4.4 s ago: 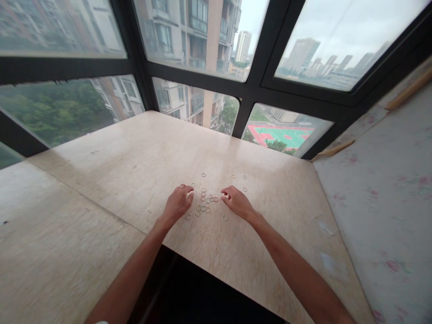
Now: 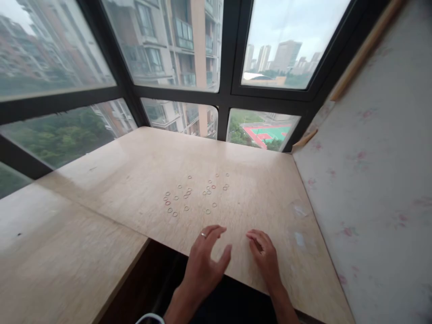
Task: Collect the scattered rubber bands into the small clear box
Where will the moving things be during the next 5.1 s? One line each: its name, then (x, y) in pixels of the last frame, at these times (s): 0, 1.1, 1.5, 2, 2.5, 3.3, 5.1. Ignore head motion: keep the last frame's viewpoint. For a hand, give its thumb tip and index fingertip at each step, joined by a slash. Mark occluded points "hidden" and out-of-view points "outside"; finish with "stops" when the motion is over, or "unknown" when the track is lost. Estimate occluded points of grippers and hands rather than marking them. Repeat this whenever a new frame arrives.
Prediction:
yellow-green rubber band: (186, 196) (187, 195) (188, 195) (212, 192) (282, 219) hidden hidden

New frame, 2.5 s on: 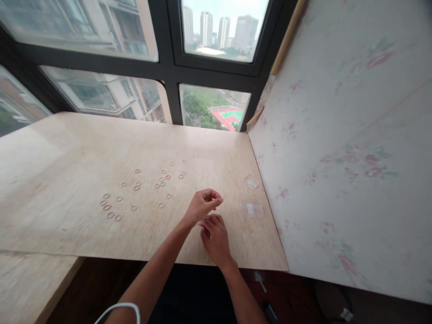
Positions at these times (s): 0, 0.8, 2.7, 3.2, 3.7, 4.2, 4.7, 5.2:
brown rubber band: (181, 176) (181, 176) (181, 176) (181, 176) (183, 175) (194, 184) (211, 194) (255, 201)
left hand: (222, 199)/(219, 200) (247, 199)/(248, 200) (209, 241)/(208, 226) (225, 271)/(223, 231) (236, 250)/(245, 240) (260, 262)/(254, 256) outside/(286, 298) outside

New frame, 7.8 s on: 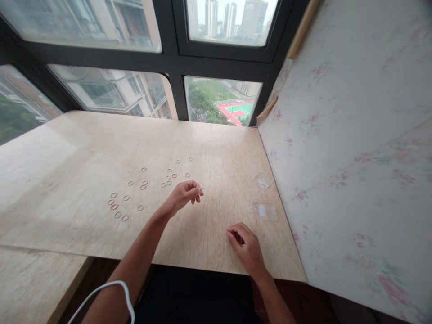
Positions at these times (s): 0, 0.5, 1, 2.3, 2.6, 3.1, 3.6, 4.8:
dark rubber band: (201, 194) (257, 201) (256, 200) hidden hidden hidden hidden hidden
olive rubber band: (170, 170) (170, 170) (170, 170) (170, 170) (169, 172) (172, 176) (218, 190) hidden
left hand: (201, 190)/(199, 193) (256, 200)/(256, 201) (256, 199)/(256, 202) (177, 215)/(174, 225) (179, 218)/(176, 226) (178, 217)/(174, 225) (178, 215)/(174, 225) (173, 212)/(171, 223)
right hand: (231, 232)/(227, 235) (232, 234)/(227, 235) (233, 235)/(228, 236) (172, 173)/(173, 172) (168, 171)/(169, 173) (171, 174)/(171, 175) (215, 190)/(218, 192) (216, 236)/(213, 234)

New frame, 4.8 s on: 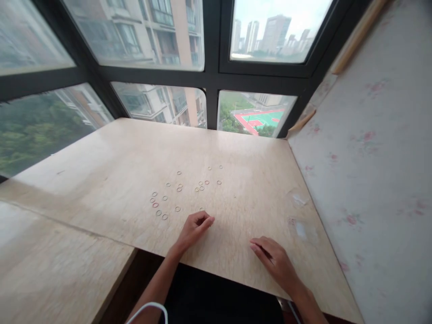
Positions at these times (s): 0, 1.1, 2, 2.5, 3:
dark brown rubber band: (165, 217) (164, 223) (209, 212) (278, 212) (288, 213)
left hand: (213, 217)/(209, 227) (163, 221)/(164, 224) (212, 210)/(208, 214) (279, 211)/(279, 214) (289, 213)/(289, 212)

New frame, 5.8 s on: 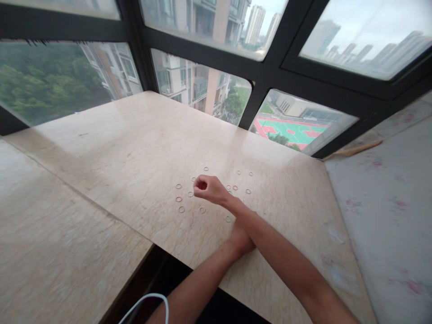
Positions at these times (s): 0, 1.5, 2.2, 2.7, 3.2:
olive brown rubber band: (194, 191) (349, 263) (351, 265) hidden hidden
left hand: (262, 228)/(260, 231) (265, 225)/(265, 227) (265, 225)/(264, 226) (263, 225)/(265, 226) (252, 212)/(254, 212)
right hand: (195, 191)/(196, 191) (359, 264)/(347, 261) (360, 268)/(351, 261) (288, 257)/(280, 248) (287, 258)/(280, 250)

